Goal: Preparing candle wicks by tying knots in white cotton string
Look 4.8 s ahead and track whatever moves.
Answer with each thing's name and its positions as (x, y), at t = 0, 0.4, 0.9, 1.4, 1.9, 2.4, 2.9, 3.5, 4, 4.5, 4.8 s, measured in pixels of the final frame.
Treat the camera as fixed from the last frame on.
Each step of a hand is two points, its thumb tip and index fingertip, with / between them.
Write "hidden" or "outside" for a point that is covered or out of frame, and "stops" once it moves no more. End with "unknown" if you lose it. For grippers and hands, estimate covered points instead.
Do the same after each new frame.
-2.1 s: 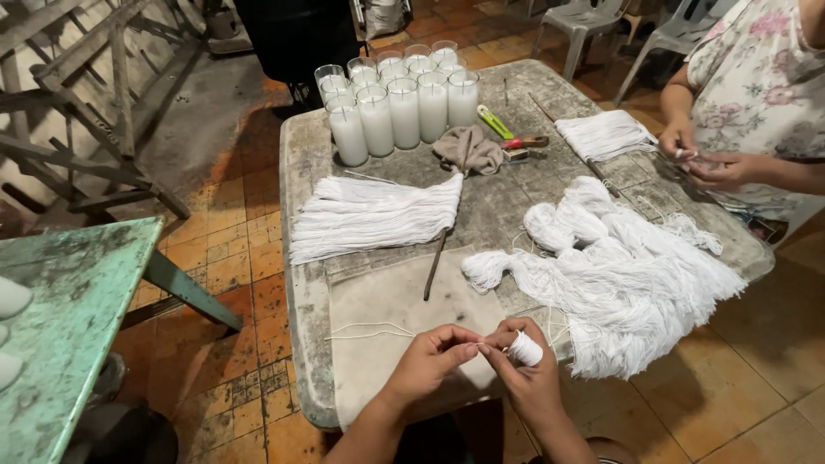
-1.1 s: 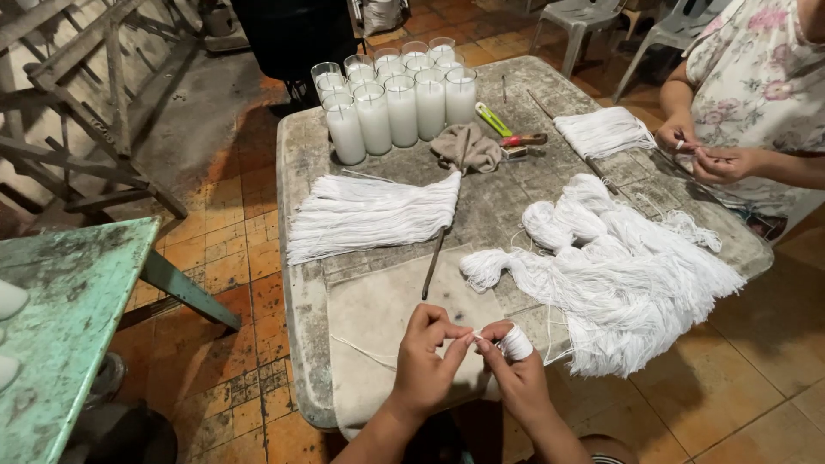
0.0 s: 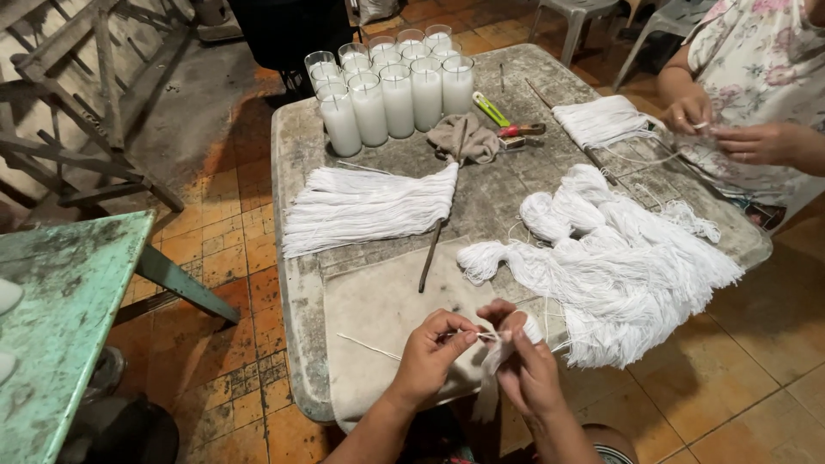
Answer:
bundle of knotted white wicks: (513, 343) (593, 337) (599, 266) (535, 265) (566, 277) hidden hidden (504, 315) (539, 319) stops
length of white cotton string: (379, 351) (503, 323) hidden hidden hidden hidden hidden hidden hidden hidden hidden
length of white cotton string: hidden hidden hidden hidden (206, 290) (397, 292) (379, 301) (396, 312) (423, 315) stops
left hand: (475, 336)/(474, 333) (469, 333)/(468, 329) (460, 288)/(458, 287) (468, 271)/(467, 264) (176, 281)/(178, 289) (404, 296)/(407, 295) (394, 299)/(396, 299) (415, 301)/(420, 301) (310, 303)/(311, 295) (354, 311)/(350, 309) (344, 325)/(344, 332)
right hand: (504, 332)/(493, 324) (629, 320)/(619, 303) (558, 255)/(578, 230) (507, 260)/(519, 232) (541, 263)/(549, 249) unknown

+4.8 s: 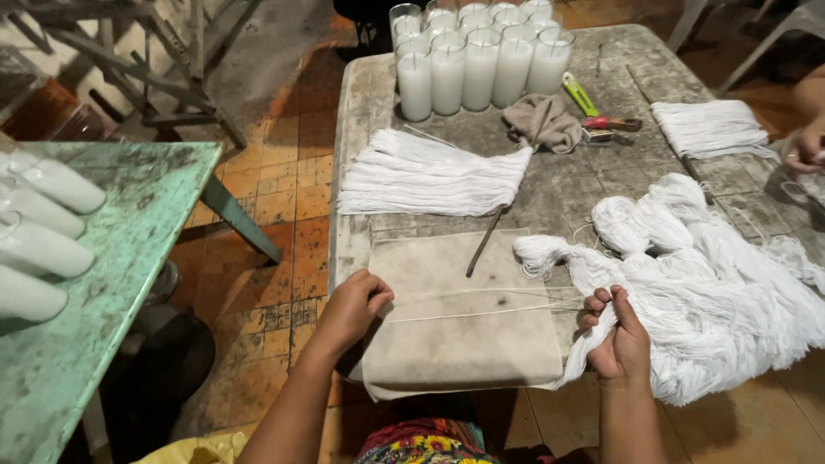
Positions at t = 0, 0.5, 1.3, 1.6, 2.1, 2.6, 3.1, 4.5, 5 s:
bundle of knotted white wicks: (592, 338) (593, 341) (551, 355) (579, 355) (527, 376) (577, 344) (578, 349) (673, 300) (605, 277)
length of white cotton string: (470, 305) (476, 313) (442, 309) (430, 309) (431, 307) (426, 312) (424, 318) hidden hidden
left hand: (391, 294)/(389, 300) (393, 328)/(386, 326) (529, 336)/(541, 320) (525, 340)/(529, 335) (543, 353)/(545, 349) (526, 332)/(527, 326) (524, 331)/(520, 333) unknown
right hand: (619, 292)/(616, 293) (614, 297)/(611, 294) (522, 342)/(531, 344) (535, 337)/(535, 338) (523, 332)/(512, 335) (540, 330)/(537, 331) (536, 336)/(534, 331) (624, 280)/(639, 260) (572, 270)/(579, 255)

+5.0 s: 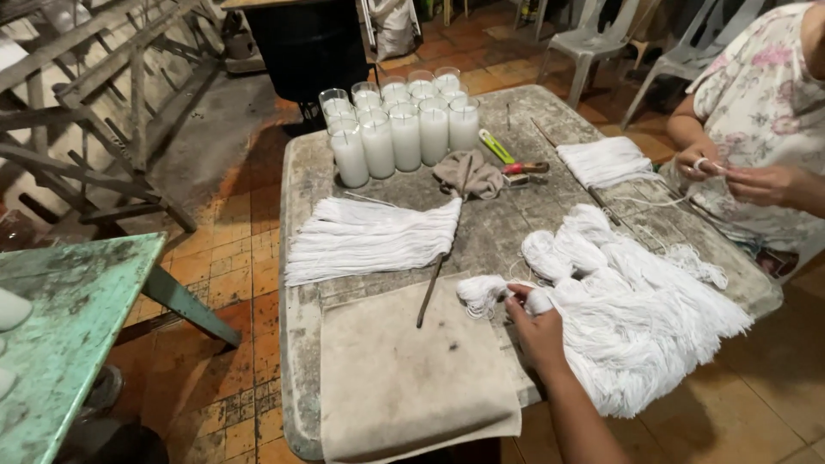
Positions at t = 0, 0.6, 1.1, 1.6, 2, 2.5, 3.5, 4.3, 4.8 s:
bundle of knotted white wicks: (539, 302) (511, 302) (524, 305) (521, 295) (530, 302) (495, 368) (563, 384) (594, 384) (509, 385)
length of white cotton string: hidden hidden hidden (431, 284) (270, 354) (368, 373) (443, 351) (452, 335) (382, 366)
right hand: (509, 300)/(513, 285) (487, 309)/(493, 314) (490, 306)/(492, 306) (491, 309)/(494, 277) (504, 303)/(501, 290) (467, 372)/(462, 367) (580, 342)/(575, 338) (606, 346)/(610, 347) (473, 382)/(477, 378)

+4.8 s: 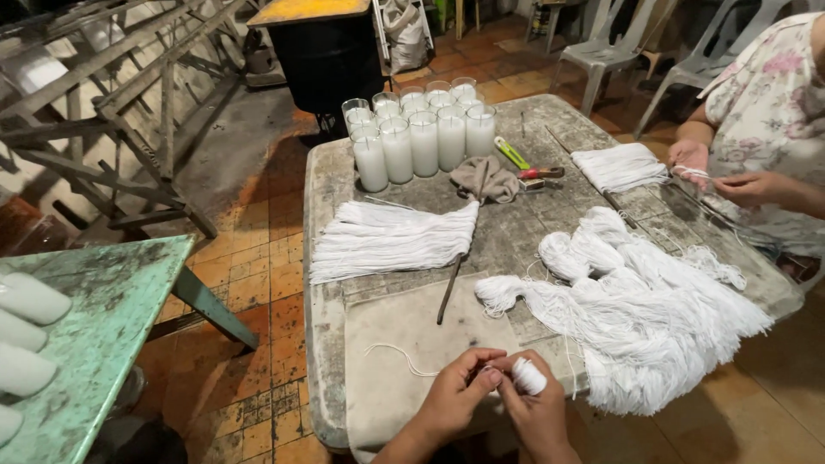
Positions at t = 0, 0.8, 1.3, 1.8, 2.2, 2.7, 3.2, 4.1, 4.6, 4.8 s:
bundle of knotted white wicks: (528, 376) (578, 381) (531, 375) (548, 373) (497, 416) (535, 369) (536, 371) (581, 382) (639, 300) (560, 285)
length of white cotton string: (405, 357) (471, 349) (405, 368) (398, 367) (402, 365) (394, 366) (394, 378) (515, 355) hidden hidden
left hand: (498, 374)/(503, 355) (382, 353)/(387, 351) (499, 360)/(510, 346) (504, 369)/(502, 371) (511, 391)/(514, 384) (489, 358)/(492, 354) (492, 364)/(490, 365) (469, 358)/(474, 357) (481, 318)/(477, 315) (502, 310)/(493, 303)
right hand: (494, 373)/(497, 370) (579, 344)/(585, 345) (500, 370)/(502, 369) (510, 368)/(511, 370) (491, 367)/(481, 373) (503, 365)/(501, 371) (501, 369)/(506, 365) (603, 356)/(588, 349) (600, 296)/(607, 277) (529, 276)/(534, 273)

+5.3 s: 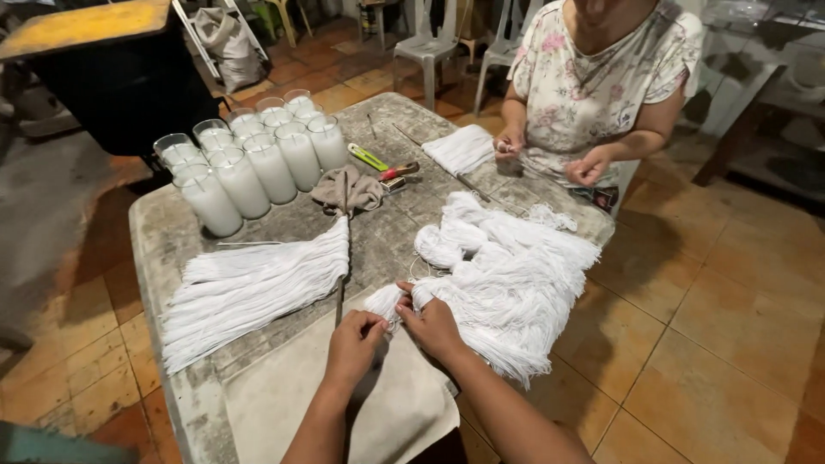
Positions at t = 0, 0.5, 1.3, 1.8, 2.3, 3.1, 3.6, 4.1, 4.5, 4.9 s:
left hand: (387, 323)/(385, 325) (383, 323)/(386, 327) (383, 326)/(386, 328) (383, 328)/(386, 328) (382, 329)/(386, 327) (386, 319)/(390, 319) (372, 312)/(379, 311) (381, 316)/(386, 318) stops
right hand: (398, 308)/(397, 282) (400, 307)/(398, 291) (399, 307)/(397, 293) (399, 307)/(397, 293) (399, 307)/(397, 293) (396, 311)/(391, 301) (400, 310)/(392, 286) (393, 313)/(393, 304) (392, 314)/(393, 309) (394, 316)/(395, 312)

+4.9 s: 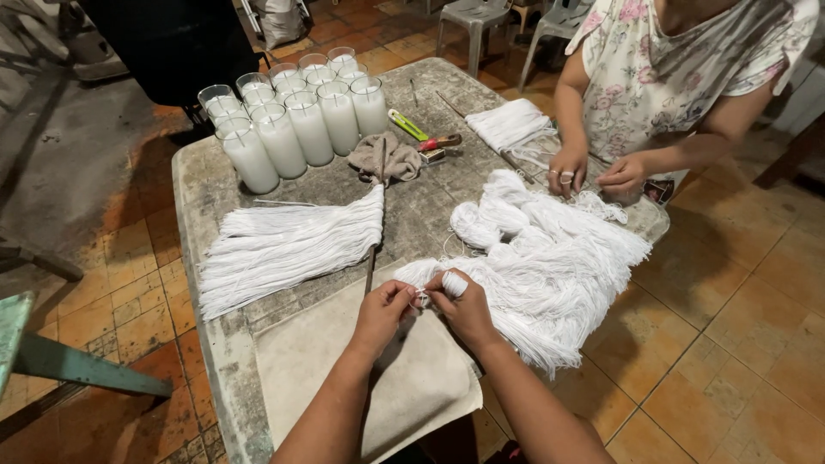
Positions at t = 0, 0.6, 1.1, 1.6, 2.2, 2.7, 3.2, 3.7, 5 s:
bundle of knotted white wicks: (454, 284) (457, 284) (458, 273) (487, 289) (488, 331) (494, 336) (494, 334) (497, 341) (460, 366)
length of white cotton string: hidden (394, 282) (369, 272) (387, 295) (405, 318) (370, 339) (377, 340) (394, 337) (320, 383)
left hand: (413, 289)/(417, 293) (406, 285)/(403, 275) (311, 268)/(318, 270) (205, 332)/(227, 314) (307, 331)/(312, 327) (280, 361)/(278, 357) (295, 359)/(290, 361) (306, 381)/(302, 380) (419, 375)/(426, 367)
right hand: (426, 290)/(428, 286) (427, 289)/(430, 285) (438, 290)/(440, 252) (452, 286)/(449, 282) (476, 281)/(474, 292) (493, 275)/(490, 275) (493, 278)/(491, 278) (492, 282)/(495, 281) (420, 370)/(427, 371)

